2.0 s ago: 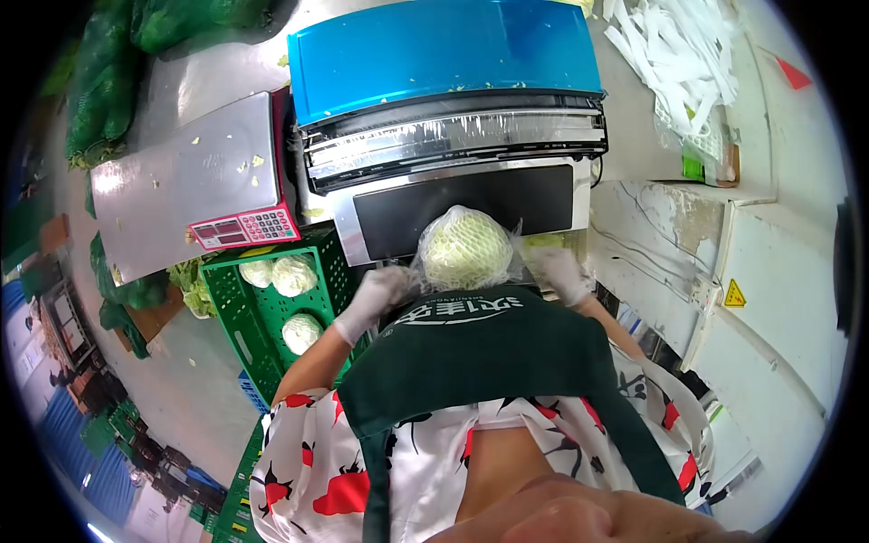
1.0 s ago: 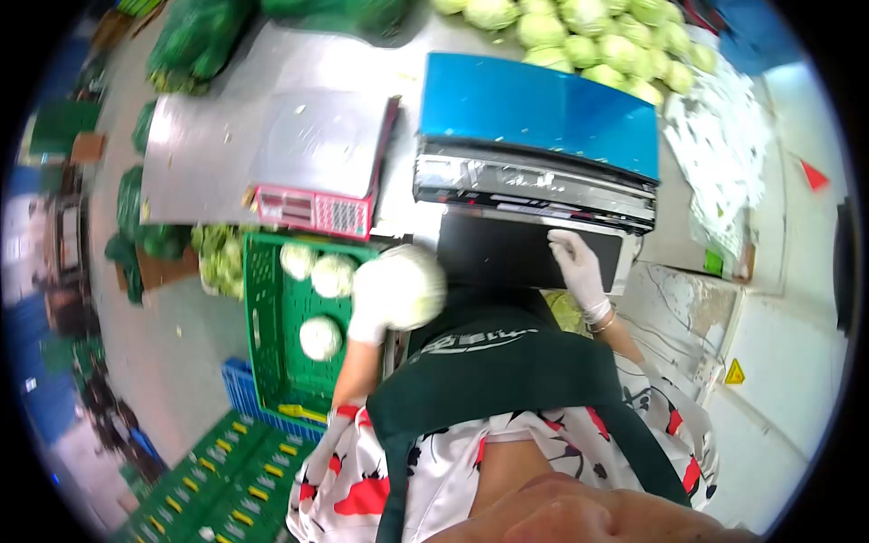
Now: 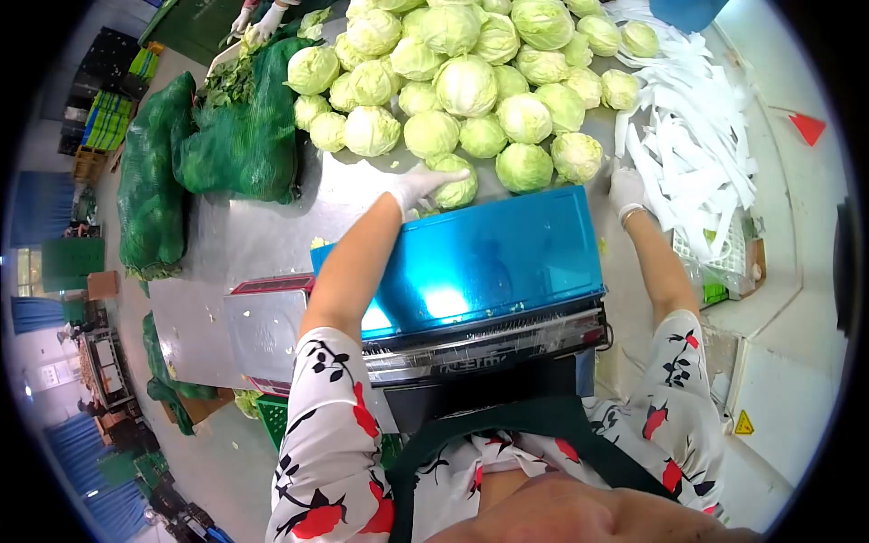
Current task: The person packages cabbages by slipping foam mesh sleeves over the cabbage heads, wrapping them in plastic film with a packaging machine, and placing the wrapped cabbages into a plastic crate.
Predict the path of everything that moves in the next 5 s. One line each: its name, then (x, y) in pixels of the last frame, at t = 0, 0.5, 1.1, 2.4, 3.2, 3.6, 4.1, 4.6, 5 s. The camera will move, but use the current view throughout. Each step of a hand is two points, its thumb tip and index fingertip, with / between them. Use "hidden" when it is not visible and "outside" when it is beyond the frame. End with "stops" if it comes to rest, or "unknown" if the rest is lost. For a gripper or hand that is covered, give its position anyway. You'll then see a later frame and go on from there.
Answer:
round green cabbage: (451, 181) (313, 210) (258, 332) (245, 342) (413, 306) stops
small green cabbage: (329, 132) (329, 132) (329, 132) (302, 150) (480, 290) (481, 299) stops
white foam mesh sleeve: hidden hidden hidden hidden (613, 243) (614, 242) (562, 380) (523, 485) (452, 501)
left hand: (463, 174)/(444, 169) (310, 211)/(302, 193) (246, 338)/(230, 329) (266, 358)/(224, 329) (435, 337)/(375, 288) (414, 349)/(357, 311) (402, 399)/(395, 365) (445, 430)/(450, 401) (393, 446)/(416, 432)
right hand: (619, 180)/(616, 164) (695, 145)/(698, 131) (663, 119)/(657, 113) (302, 164)/(291, 127) (472, 322)/(511, 266) (617, 251)/(618, 227) (676, 280)/(649, 255) (465, 419)/(457, 397) (473, 468)/(460, 459)

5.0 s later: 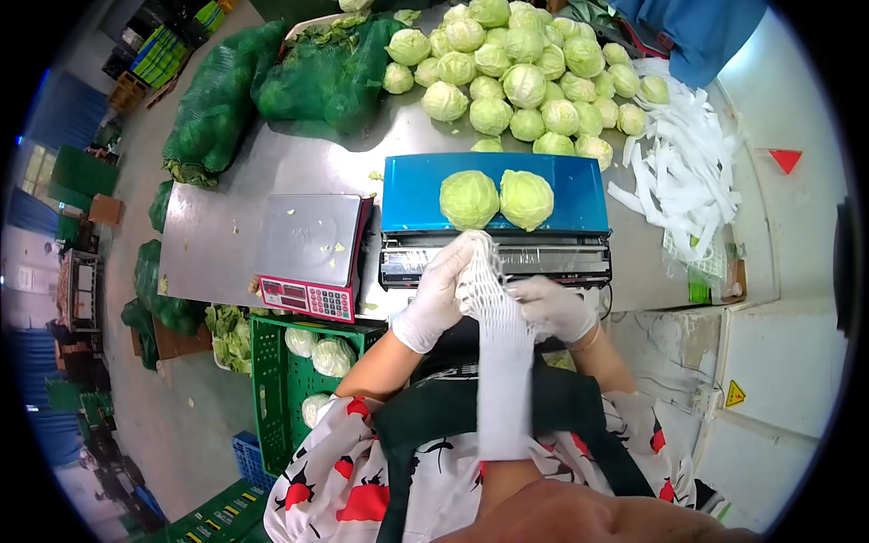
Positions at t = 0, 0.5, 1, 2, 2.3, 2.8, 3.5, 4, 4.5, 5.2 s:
round green cabbage: (468, 200) (468, 200) (468, 200) (474, 196) (476, 198) (476, 198) (474, 181) (480, 329) (474, 328) (477, 351)
small green cabbage: (525, 198) (525, 198) (525, 198) (527, 197) (531, 199) (531, 199) (529, 185) (541, 328) (527, 323) (528, 348)
white foam mesh sleeve: (501, 339) (501, 307) (499, 201) (500, 197) (503, 197) (503, 197) (501, 184) (509, 328) (501, 326) (502, 349)
clear plastic film: hidden hidden hidden hidden hidden (497, 257) (502, 200) (502, 315) (491, 320) (500, 348)
left hand: (467, 244)/(488, 237) (448, 277)/(469, 280) (448, 187)/(438, 187) (482, 198)/(453, 166) (467, 201)/(436, 164) (435, 260)/(433, 241) (477, 207)/(455, 154) (465, 316)/(466, 311) (443, 346)/(444, 326) (462, 350)/(467, 351)
right hand: (523, 304)/(510, 296) (552, 294)/(550, 288) (547, 188)/(545, 190) (533, 178)/(533, 161) (550, 178)/(563, 157) (570, 254)/(570, 246) (529, 209)/(540, 161) (551, 320)/(541, 322) (557, 345)/(555, 340) (516, 340)/(499, 344)

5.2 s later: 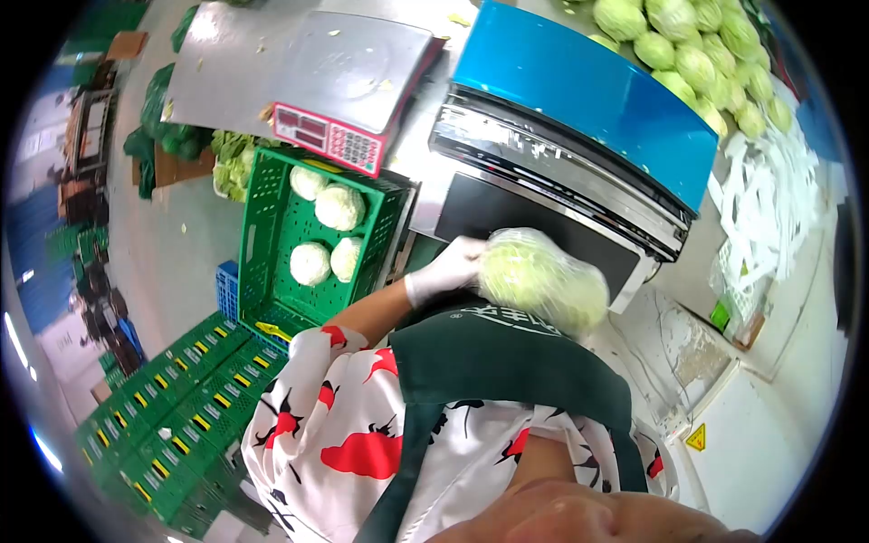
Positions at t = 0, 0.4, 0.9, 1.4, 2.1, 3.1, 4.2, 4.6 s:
round green cabbage: (516, 270) (509, 295) (334, 228) (315, 226) stops
small green cabbage: (576, 297) (569, 293) (301, 214) (291, 219) stops
large pale cabbage: (619, 16) (619, 16) (619, 16) (619, 16) outside (621, 80) (605, 87) (605, 87)
white foam mesh sleeve: (546, 282) (533, 293) (315, 221) (302, 222) stops
white foam mesh sleeve: hidden hidden hidden hidden hidden hidden (605, 205) (598, 91)
clear plastic film: (546, 282) (539, 290) (315, 221) (303, 222) stops
left hand: (499, 263)/(504, 264) (455, 235)/(502, 247) (285, 237)/(302, 218) (268, 161)/(244, 165) outside (643, 124)/(627, 42) (554, 147)/(592, 167) (558, 45)/(549, 37)
right hand: (567, 282)/(543, 274) (614, 264)/(552, 248) (349, 282)/(336, 229) (463, 206)/(469, 173) (705, 165)/(708, 164) (806, 182)/(805, 174) (638, 223)/(637, 211) (655, 102)/(643, 104)

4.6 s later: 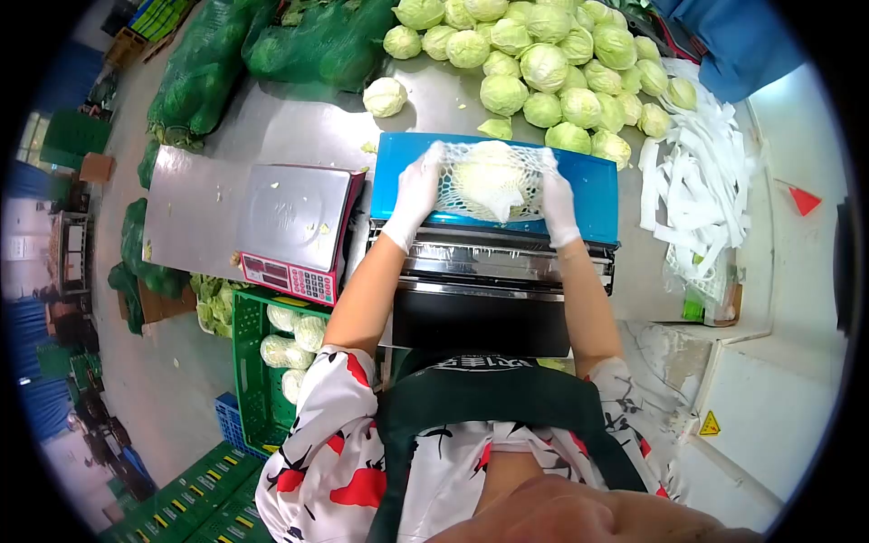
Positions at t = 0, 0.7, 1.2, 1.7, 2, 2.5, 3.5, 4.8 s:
large pale cabbage: (489, 178) (489, 210) (524, 199) (518, 185) (518, 185) (518, 185) (518, 185) (480, 338)
white foam mesh sleeve: (490, 181) (484, 206) (519, 189) (518, 186) (518, 186) (518, 186) (518, 186) (480, 337)
clear plastic film: hidden hidden hidden (491, 263) (483, 266) (497, 258) (494, 243) (478, 335)
left hand: (440, 161)/(436, 152) (461, 164)/(493, 164) (481, 148)/(484, 132) (407, 252)/(381, 216) (371, 254)/(368, 228) (399, 255)/(401, 236) (402, 284)/(391, 241) (469, 296)/(484, 330)
right hand: (539, 169)/(532, 174) (542, 172)/(518, 169) (521, 215)/(563, 181) (578, 265)/(602, 253) (583, 292)/(578, 282) (621, 311)/(616, 302) (699, 281)/(709, 267) (510, 306)/(483, 320)

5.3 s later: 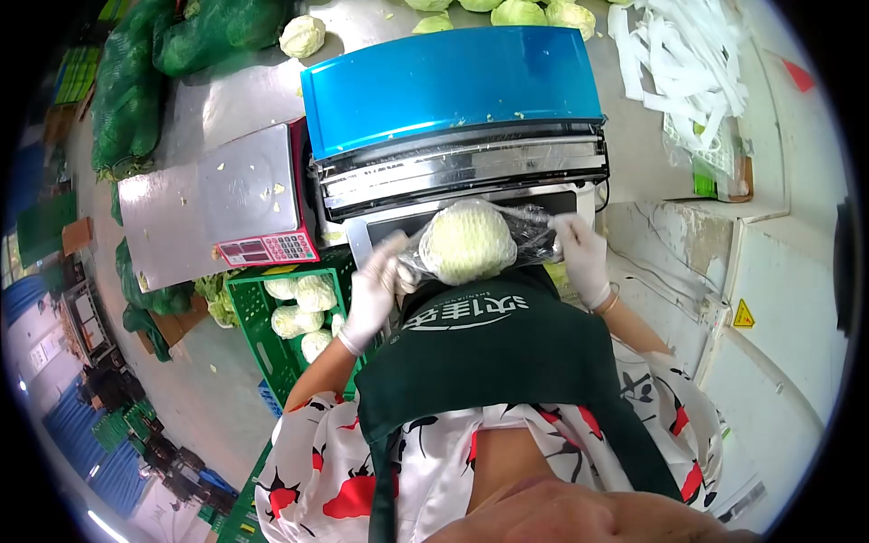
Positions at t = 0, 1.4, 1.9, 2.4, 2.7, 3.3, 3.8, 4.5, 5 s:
large pale cabbage: (467, 243) (362, 312) (284, 356) hidden hidden hidden (287, 354) stops
leafy green cabbage: outside outside outside outside outside (236, 125) (223, 188) (224, 186) (214, 254)
small pale cabbage: (301, 37) (301, 37) (301, 37) (301, 37) (301, 37) (301, 37) (299, 40) (235, 100) (237, 172)
white foam mesh sleeve: (467, 243) (363, 311) (284, 356) hidden hidden hidden (287, 354) stops
clear plastic film: (478, 243) (365, 310) (284, 355) hidden hidden hidden (287, 354) stops
left hand: (395, 258)/(402, 238) (311, 317)/(329, 299) (249, 363)/(255, 351) outside outside (233, 121)/(220, 119) (208, 263)/(188, 277) (239, 188)/(194, 204) (212, 259)/(197, 261)
right hand: (557, 228)/(550, 231) (441, 242)/(434, 227) (445, 228)/(441, 215) (575, 102)/(566, 92) (615, 58)/(602, 54) (437, 3)/(434, 3) (290, 45)/(300, 7) (217, 110)/(224, 99) (222, 168)/(231, 125)

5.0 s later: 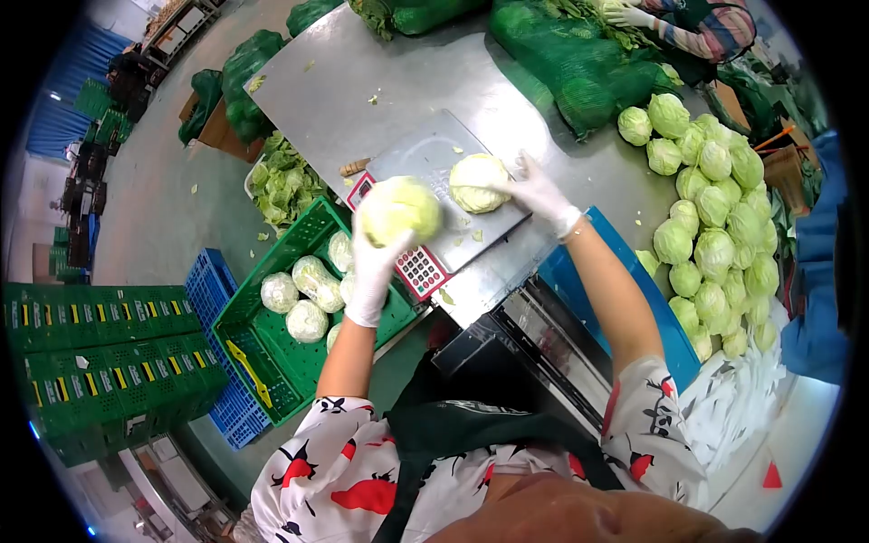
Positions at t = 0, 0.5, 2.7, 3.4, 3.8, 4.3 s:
leafy green cabbage: (401, 213) (636, 340) (636, 329) (636, 329) (639, 352) (654, 355)
white foam mesh sleeve: hidden hidden (649, 430) (640, 317) (646, 342) (655, 345)
left hand: (417, 231)/(383, 194) (633, 374)/(652, 314) (622, 393)/(631, 398) (627, 281)/(620, 287) (635, 308)/(650, 316) (643, 275)/(655, 262)
right hand: (496, 180)/(522, 154) (720, 371)/(719, 365) (641, 437)/(647, 417) (670, 338)/(657, 338) (684, 335)/(669, 333) (644, 362)/(675, 352)

